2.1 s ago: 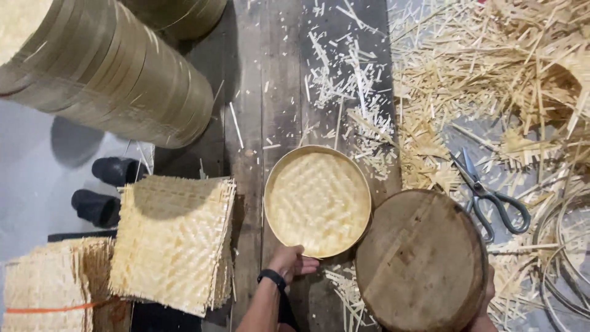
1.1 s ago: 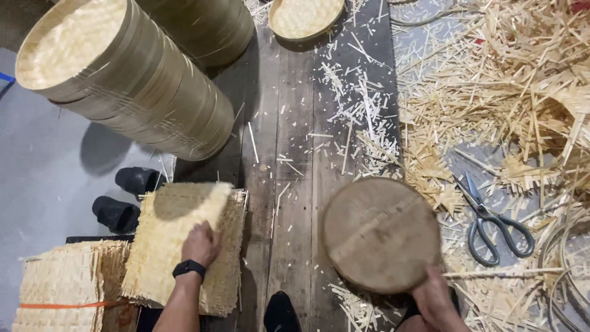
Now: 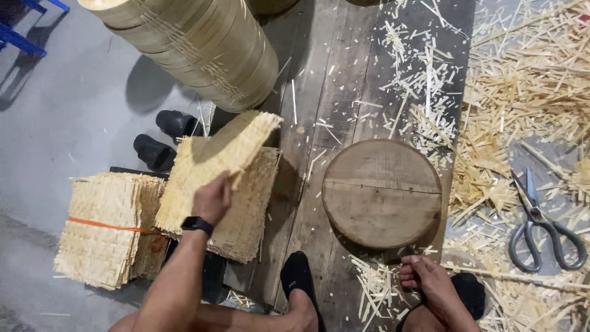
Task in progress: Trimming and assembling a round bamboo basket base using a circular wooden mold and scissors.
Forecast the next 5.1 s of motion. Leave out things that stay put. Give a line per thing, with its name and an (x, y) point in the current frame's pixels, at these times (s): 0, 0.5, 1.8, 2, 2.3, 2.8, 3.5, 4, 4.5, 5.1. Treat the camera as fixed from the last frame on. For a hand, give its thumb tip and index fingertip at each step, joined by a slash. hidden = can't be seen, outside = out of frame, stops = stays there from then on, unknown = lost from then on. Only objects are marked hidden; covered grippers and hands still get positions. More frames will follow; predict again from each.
woven bamboo mat: (226, 161) (220, 182) (380, 194) (380, 190) (386, 185) (377, 186) (405, 186) (377, 190) (370, 185) (355, 182)
left hand: (228, 186)/(229, 171) (210, 203)/(206, 202) (325, 174)/(317, 187) (328, 180)/(323, 183) (336, 196)/(333, 190) (323, 185)/(313, 180) (347, 207)/(347, 209) (325, 188)/(303, 174) (374, 211)/(339, 172) (363, 209)/(342, 173)
right hand: (413, 257)/(402, 262) (413, 256)/(401, 261) (438, 209)/(458, 207) (383, 210)/(397, 180) (371, 213)/(380, 184) (365, 215)/(373, 186) (368, 217)/(374, 188) (368, 218)/(374, 185) (478, 206)/(487, 194) outside

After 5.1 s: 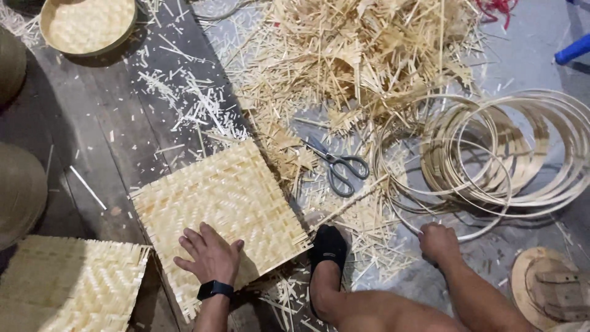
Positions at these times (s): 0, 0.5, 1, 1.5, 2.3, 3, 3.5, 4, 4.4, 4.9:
woven bamboo mat: (221, 226) (225, 222) (227, 219) (227, 219) (227, 219) (227, 219) (227, 219) (239, 205) (236, 219) (240, 225)
thin bamboo hoop: (449, 189) (454, 115) (267, 191) (240, 209) (231, 218) (233, 216) (233, 224) (238, 209) (235, 219) (242, 226)
left hand: (240, 244)/(201, 227) (258, 222)/(219, 200) (166, 220)/(184, 217) (151, 233)/(163, 231) (184, 247)/(171, 246) (184, 244)/(177, 245) (186, 221)/(172, 214) (206, 165)/(204, 162) (207, 171)/(209, 176) (214, 177)/(214, 183)
right hand: (419, 236)/(424, 233) (521, 137)/(511, 157) (331, 119)/(317, 106) (296, 167)/(295, 150) (277, 194)/(280, 188) (276, 191)/(282, 185) (264, 203)/(270, 189) (236, 273)/(220, 240) (218, 172)/(215, 166) (248, 168)/(262, 174)

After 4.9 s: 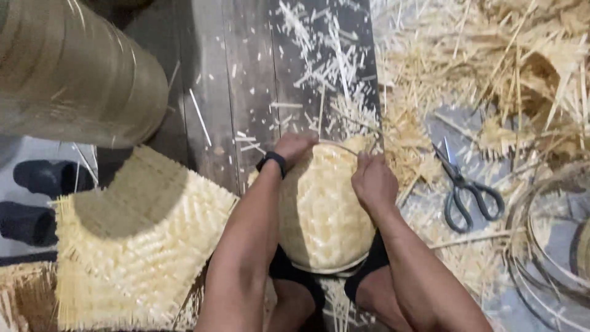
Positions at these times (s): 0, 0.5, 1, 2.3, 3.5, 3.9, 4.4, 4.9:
woven bamboo mat: (324, 205) (323, 202) (326, 207) (323, 199) (309, 196) (342, 209) (335, 211) (333, 211)
thin bamboo hoop: (326, 207) (325, 203) (326, 208) (322, 201) (309, 199) (342, 209) (335, 212) (334, 212)
large metal scissors: (461, 184) (461, 184) (461, 184) (461, 184) (461, 184) (461, 184) (452, 185) (445, 231)
left hand: (315, 138)/(310, 142) (315, 136)/(304, 142) (313, 140)/(305, 148) (255, 163)/(265, 177) (237, 185)/(249, 190) (239, 185)/(270, 182) (339, 167)/(285, 179) (374, 207)/(341, 175)
right hand: (364, 151)/(373, 161) (357, 143)/(366, 152) (355, 145)/(359, 153) (287, 261)/(281, 233) (368, 187)/(361, 189) (434, 184)/(405, 187) (443, 210)/(467, 186) (435, 237)/(447, 235)

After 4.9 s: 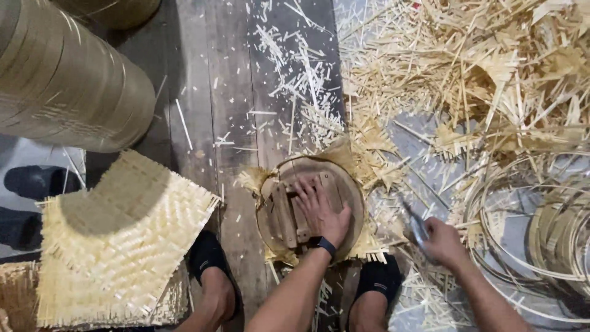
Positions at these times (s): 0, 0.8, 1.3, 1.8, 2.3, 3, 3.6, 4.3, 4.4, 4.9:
round wooden mold: (310, 210) (308, 210) (307, 210) (307, 213) (308, 211) (309, 216) (307, 218) stops
woven bamboo mat: (310, 210) (308, 210) (307, 212) (307, 213) (308, 211) (309, 216) (307, 218) stops
thin bamboo hoop: (310, 210) (308, 210) (307, 210) (307, 213) (308, 211) (309, 216) (307, 218) stops
large metal scissors: (417, 227) (375, 190) (385, 190) (377, 188) (374, 185) (381, 190) (371, 187) (357, 179) (371, 193) (375, 195)
left hand: (347, 205)/(314, 176) (341, 216)/(321, 177) (332, 235)/(335, 192) (349, 214)/(315, 189) (350, 224)/(320, 194) (330, 256)/(325, 210) (346, 218)/(303, 187) (337, 231)/(312, 186) (334, 239)/(316, 188) (323, 257)/(328, 203)
right hand: (409, 235)/(422, 233) (377, 202)/(392, 195) (395, 199)/(401, 190) (383, 203)/(395, 187) (384, 193)/(392, 184) (384, 197)/(397, 191) (377, 198)/(393, 189) (376, 193)/(382, 186) (383, 198)/(390, 194) (378, 202)/(396, 193)

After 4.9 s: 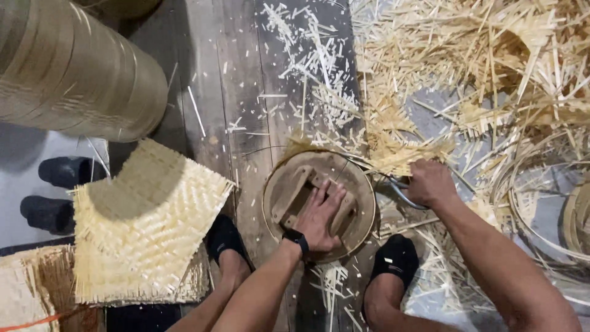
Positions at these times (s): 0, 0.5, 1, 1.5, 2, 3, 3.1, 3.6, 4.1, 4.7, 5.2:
large metal scissors: (392, 180) (384, 178) (383, 171) (379, 179) (367, 170) (455, 155) (452, 201) (447, 157) (434, 159) stops
left hand: (338, 243)/(342, 189) (351, 213)/(316, 187) (351, 222)/(321, 187) (343, 234)/(328, 194) (331, 249)/(332, 205) (320, 253)/(331, 210) (321, 254)/(330, 211) (325, 172)/(326, 165) (349, 170)/(344, 166) (277, 179)/(271, 181) (275, 224)/(272, 232)
right hand: (395, 187)/(415, 178) (390, 190)/(404, 177) (385, 183)/(406, 175) (385, 181)/(396, 166) (370, 179)/(388, 167) (446, 167)/(452, 178) (439, 204)/(449, 210) (441, 164)/(452, 169) (369, 206)/(373, 210) (367, 228)/(370, 227) (367, 227)/(370, 229)

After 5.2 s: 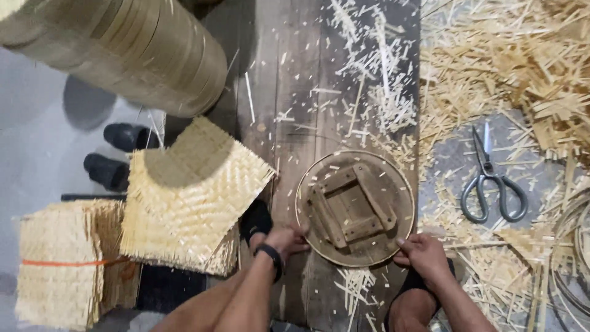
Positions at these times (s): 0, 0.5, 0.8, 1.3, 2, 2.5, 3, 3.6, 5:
round wooden mold: (355, 208) (357, 199) (364, 196) (408, 215) (443, 238) (382, 212) hidden hidden hidden
woven bamboo mat: (355, 208) (358, 201) (366, 199) (407, 216) (328, 120) outside outside hidden hidden
woven bamboo mat: (201, 189) (201, 189) (201, 189) (201, 189) (201, 189) (198, 207) (367, 218) (363, 206) (367, 204)
thin bamboo hoop: (355, 208) (358, 201) (366, 199) (409, 218) (328, 120) outside outside hidden hidden
left hand: (305, 220)/(300, 227) (334, 240)/(335, 241) (339, 237)/(337, 242) (374, 235)/(358, 204) (317, 163)/(331, 158) (249, 218)/(226, 194) (369, 282)/(386, 260) (310, 202)/(300, 206) (372, 241)/(359, 195)
right hand: (400, 240)/(402, 243) (403, 229)/(407, 235) (409, 229)/(413, 233) (420, 203)/(398, 183) (476, 256)/(451, 237) (453, 214)/(429, 201) (458, 220)/(434, 221) (398, 222)/(419, 195) (464, 217)/(465, 204)

